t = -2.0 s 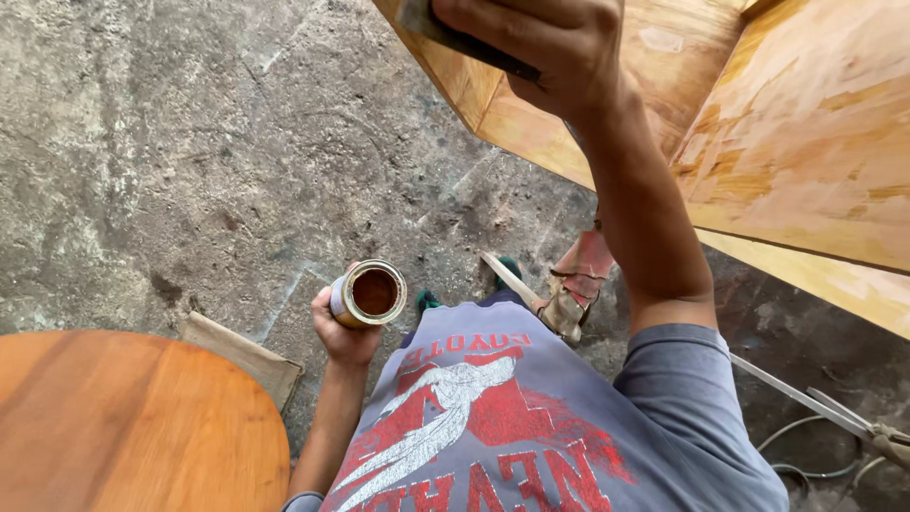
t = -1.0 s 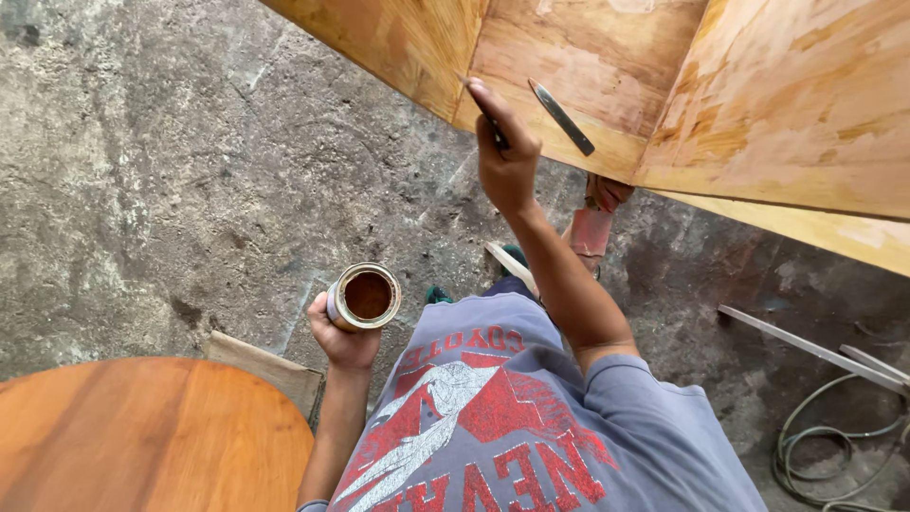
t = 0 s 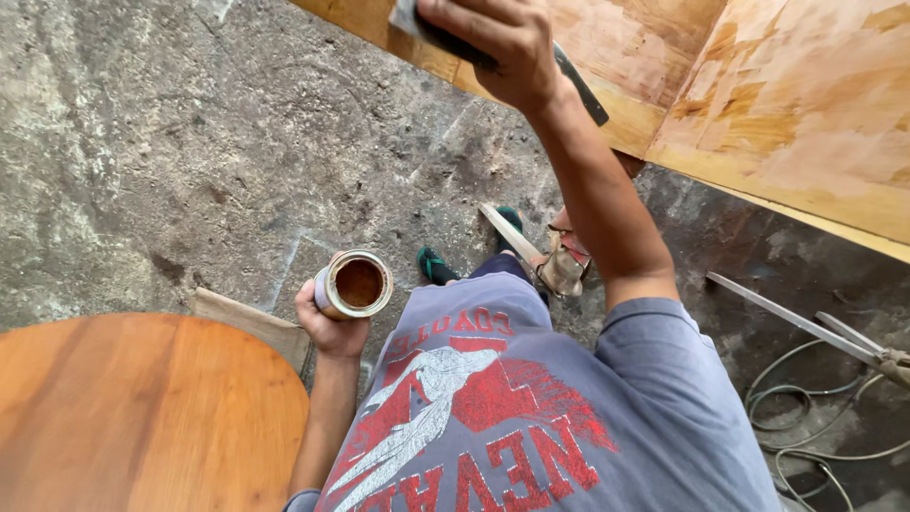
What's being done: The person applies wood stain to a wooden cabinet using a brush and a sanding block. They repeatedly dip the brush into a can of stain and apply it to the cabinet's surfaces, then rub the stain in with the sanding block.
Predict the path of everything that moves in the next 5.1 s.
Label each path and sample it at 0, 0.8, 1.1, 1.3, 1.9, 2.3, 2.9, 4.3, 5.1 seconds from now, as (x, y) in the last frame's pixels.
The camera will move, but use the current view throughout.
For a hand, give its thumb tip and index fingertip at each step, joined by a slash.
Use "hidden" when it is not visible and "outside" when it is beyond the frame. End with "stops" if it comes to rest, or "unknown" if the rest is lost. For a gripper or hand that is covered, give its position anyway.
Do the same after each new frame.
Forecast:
open tin can of brown stain: (354, 284) (350, 290) (343, 280) (330, 292) (332, 281) (337, 274) (346, 275) (337, 281) (330, 285)
wide flat metal scraper: (434, 28) (450, 53) (469, 90) (470, 58) (476, 72) (469, 103) (483, 88) (480, 87) (483, 42)
left hand: (307, 286)/(341, 258) (307, 286)/(343, 261) (300, 276)/(343, 253) (301, 284)/(345, 257) (306, 270)/(350, 246) (311, 265)/(355, 244) (320, 262)/(363, 240) (314, 266)/(359, 244) (297, 281)/(343, 253)
right hand: (451, 22)/(429, 8) (448, 64)/(453, 34) (468, 99)/(469, 72) (472, 77)/(475, 37) (474, 92)/(481, 50) (463, 107)/(464, 72) (483, 103)/(483, 62) (476, 107)/(484, 63) (480, 75)/(484, 15)

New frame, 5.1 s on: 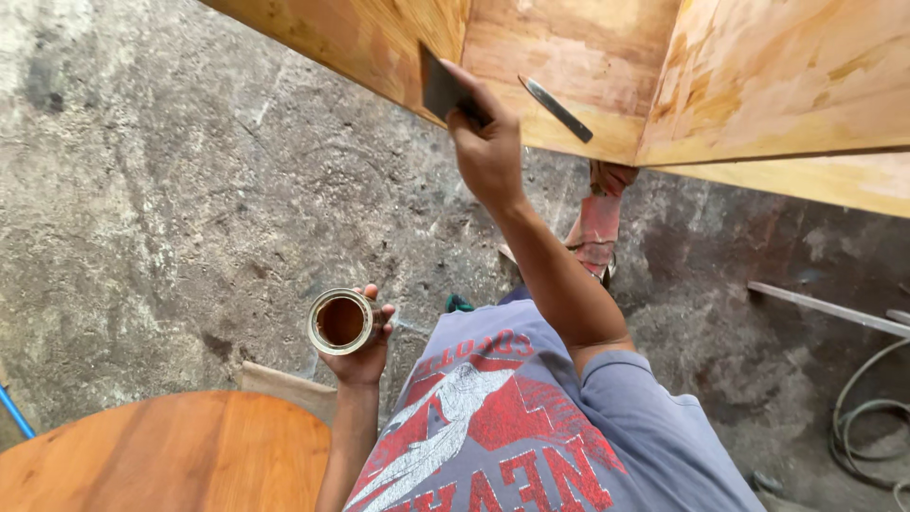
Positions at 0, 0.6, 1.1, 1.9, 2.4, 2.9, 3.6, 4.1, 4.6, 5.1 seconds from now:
open tin can of brown stain: (344, 321) (348, 335) (355, 329) (357, 316) (361, 328) (387, 321) (419, 298) (402, 280) (388, 262) (393, 246)
wide flat metal scraper: (446, 88) (388, 61) (420, 66) (376, 76) (320, 12) outside outside (420, 161) (419, 207) (403, 197)
narrow pointed steel knife: (556, 110) (556, 110) (556, 110) (556, 110) (556, 110) (556, 110) (556, 110) (556, 110) (556, 110) (560, 75)
left hand: (314, 321)/(353, 290) (320, 334)/(348, 308) (326, 325)/(363, 298) (329, 314)/(358, 291) (335, 324)/(360, 298) (351, 317)/(385, 288) (387, 300)/(419, 271) (366, 262)/(398, 239) (354, 234)/(401, 214) (355, 221)/(398, 199)
right hand: (449, 116)/(442, 67) (402, 82)/(390, 37) (431, 91)/(417, 42) (401, 107)/(371, 55) (352, 42)/outside outside outside (439, 156)/(439, 136) (452, 203)/(445, 199) (577, 92)/(586, 85)

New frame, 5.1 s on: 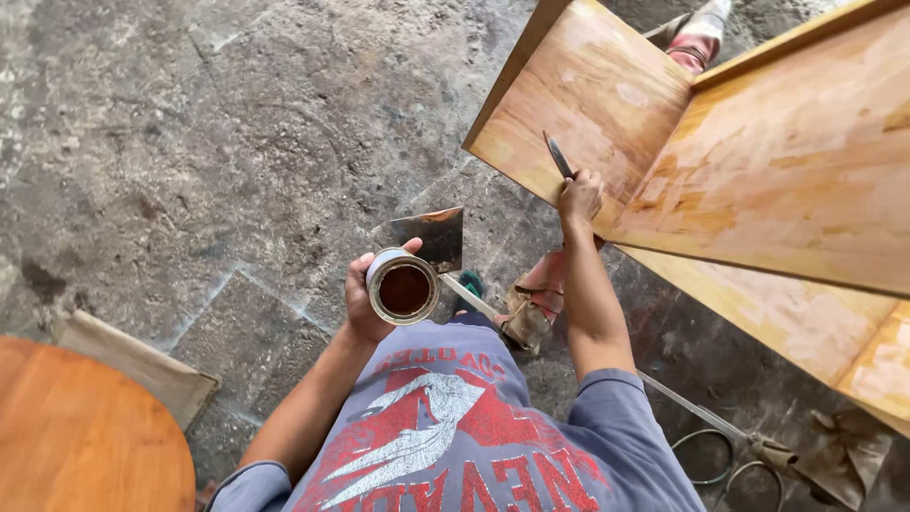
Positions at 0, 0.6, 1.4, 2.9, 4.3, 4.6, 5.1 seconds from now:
open tin can of brown stain: (402, 286) (446, 244) (306, 393) (365, 330) (562, 235) (555, 227) (542, 202)
wide flat metal scraper: (428, 239) (475, 211) (308, 359) (382, 292) (577, 246) (572, 247) (560, 244)
narrow pointed steel knife: (560, 161) (532, 222) hidden (415, 276) (594, 272) stops
left hand: (368, 250)/(419, 238) (420, 226)/(451, 224) (276, 394)/(300, 372) (338, 312)/(368, 294) (575, 206)/(561, 220) (561, 192)/(549, 201) (522, 206)/(510, 184)
right hand: (566, 179)/(575, 176) (523, 217)/(526, 211) (386, 308)/(386, 305) (407, 290)/(409, 288) (586, 257)/(590, 261) (583, 257)/(585, 261) (577, 255)/(575, 254)

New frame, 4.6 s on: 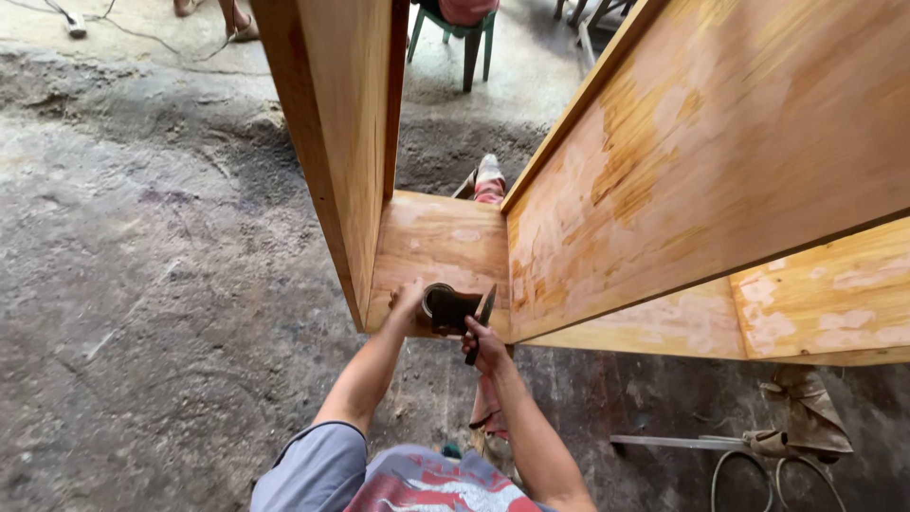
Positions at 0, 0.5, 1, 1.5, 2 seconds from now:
open tin can of brown stain: (432, 303) (404, 282) stops
wide flat metal scraper: (455, 311) (443, 314) (396, 317) (395, 314) (393, 310)
narrow pointed steel knife: (481, 323) (479, 326) (444, 304) (402, 319) (410, 305)
left hand: (421, 270)/(417, 285) (389, 294)/(371, 282) (399, 317)/(407, 317) (405, 323)/(412, 324) (402, 315)/(409, 322)
right hand: (468, 315)/(472, 318) (462, 316)/(460, 316) (443, 315)/(443, 312) (412, 330)/(410, 320) (422, 312)/(418, 306)

